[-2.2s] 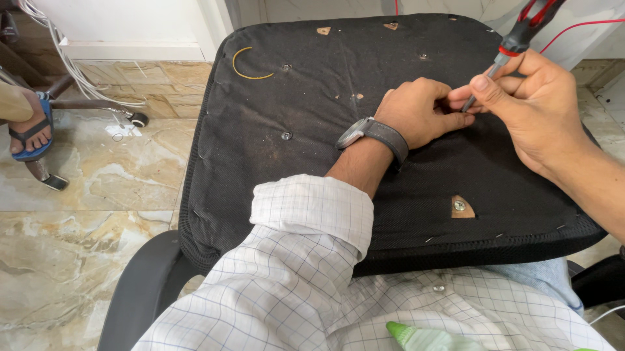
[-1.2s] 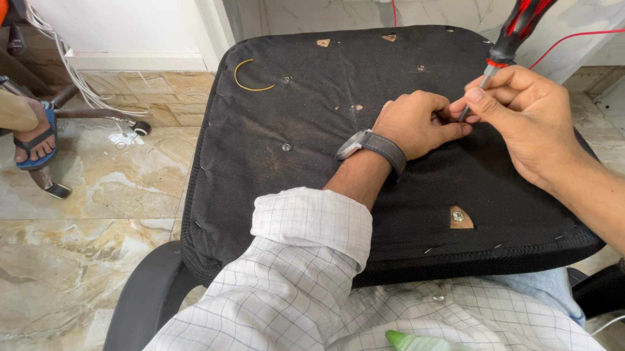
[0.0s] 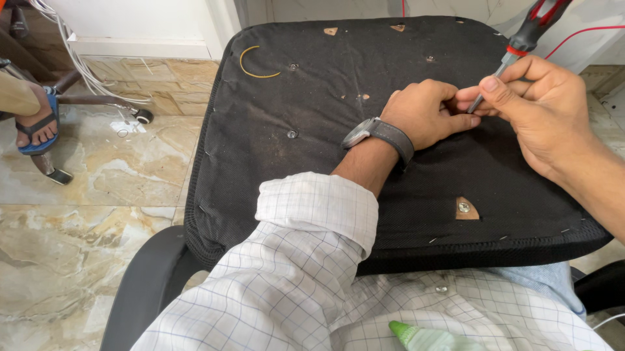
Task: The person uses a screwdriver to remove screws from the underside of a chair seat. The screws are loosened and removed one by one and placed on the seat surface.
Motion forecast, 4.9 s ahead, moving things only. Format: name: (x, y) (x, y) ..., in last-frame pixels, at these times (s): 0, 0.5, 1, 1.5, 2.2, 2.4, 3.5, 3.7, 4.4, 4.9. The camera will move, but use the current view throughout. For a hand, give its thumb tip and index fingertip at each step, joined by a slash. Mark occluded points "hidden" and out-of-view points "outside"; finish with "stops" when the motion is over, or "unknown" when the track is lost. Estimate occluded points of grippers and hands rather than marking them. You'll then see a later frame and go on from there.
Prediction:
red and black screwdriver: (520, 46) (510, 46) (520, 41) (519, 40) (524, 39) (527, 37) (525, 42) (522, 40) (523, 35) (527, 35)

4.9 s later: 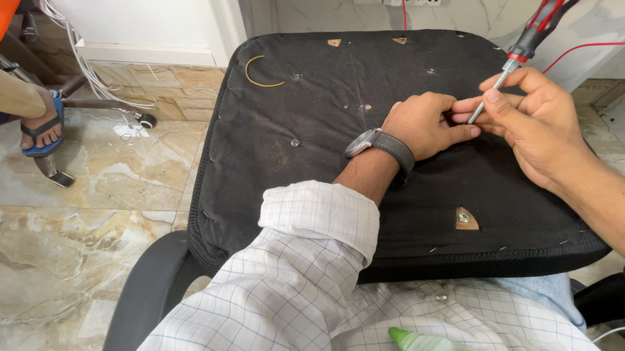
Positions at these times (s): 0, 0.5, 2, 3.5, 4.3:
red and black screwdriver: (521, 52) (543, 55) (525, 59) (510, 54) (522, 49)
left hand: (480, 135)/(456, 127) (473, 141)/(460, 129) stops
right hand: (494, 87)/(484, 92) (504, 82)/(498, 89) (489, 89)/(493, 88) (489, 92)/(479, 95) (493, 86)/(480, 93)

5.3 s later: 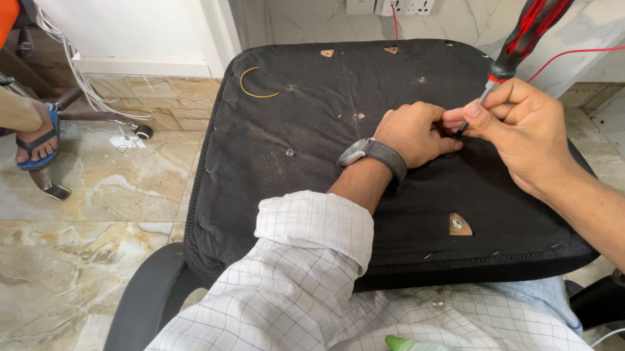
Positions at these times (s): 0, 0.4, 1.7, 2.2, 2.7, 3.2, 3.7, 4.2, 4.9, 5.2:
red and black screwdriver: (502, 70) (492, 67) (511, 68) (510, 67) (500, 65) (505, 59) (516, 59) (532, 55) (522, 61) (516, 59)
right hand: (475, 105)/(476, 107) (470, 107)/(466, 109) (477, 101)/(477, 104) (479, 101)/(479, 106) (474, 105)/(475, 102) (482, 102)/(478, 101) (485, 100)/(486, 99) (492, 92)/(493, 91) (481, 96)/(480, 95) (477, 99)/(483, 98)

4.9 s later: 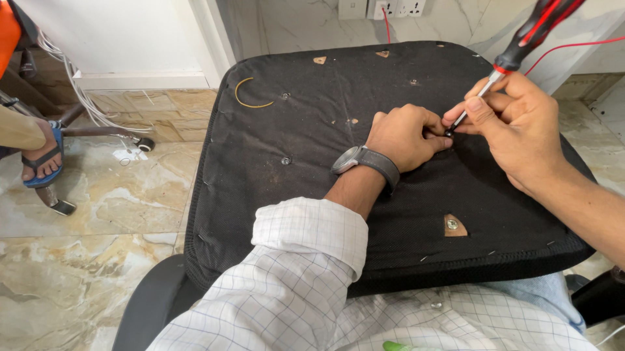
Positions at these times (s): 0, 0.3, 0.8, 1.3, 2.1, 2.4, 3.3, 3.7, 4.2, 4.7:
red and black screwdriver: (509, 61) (503, 60) (495, 61) (507, 64) (524, 65) (482, 97) (496, 133) (503, 127) (506, 128) (516, 157)
black screw: (448, 134) (448, 134) (448, 133) (445, 128) (433, 128) hidden hidden hidden (335, 173) (335, 173)
left hand: (452, 143)/(443, 141) (455, 144)/(440, 144) (451, 143)/(449, 134) (452, 137)/(438, 136) (434, 138)/(433, 124) (391, 163)/(386, 149) (415, 237)/(396, 180) (412, 235)/(394, 181) (460, 291)/(438, 221) (460, 261)/(449, 250)
right hand: (471, 97)/(469, 97) (467, 100)/(473, 99) (467, 101)/(464, 97) (476, 95)/(465, 95) (474, 99)/(467, 100) (458, 155)/(450, 157) (467, 187)/(459, 185) (469, 179)/(461, 175) (466, 185)/(462, 184) (477, 216)/(474, 212)

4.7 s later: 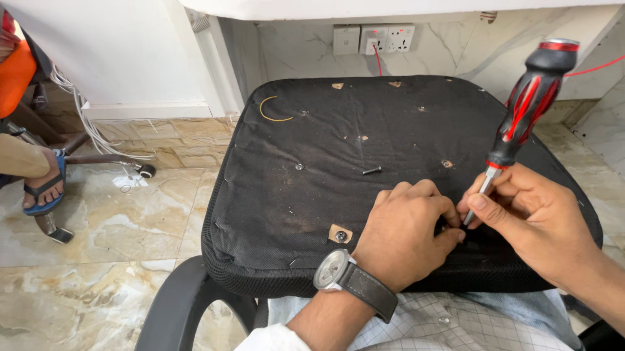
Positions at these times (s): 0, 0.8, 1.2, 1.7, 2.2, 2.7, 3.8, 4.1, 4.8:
red and black screwdriver: (505, 148) (513, 159) (510, 165) (539, 181) (530, 169) (525, 169) (517, 159) (522, 163) (514, 159)
right hand: (475, 201)/(472, 199) (476, 210)/(473, 204) (479, 207)/(471, 213) (483, 212)/(479, 211) (490, 205)/(480, 205) (485, 208)/(474, 212) (491, 200)/(474, 203) (485, 203)/(475, 205) (482, 205)/(470, 206)

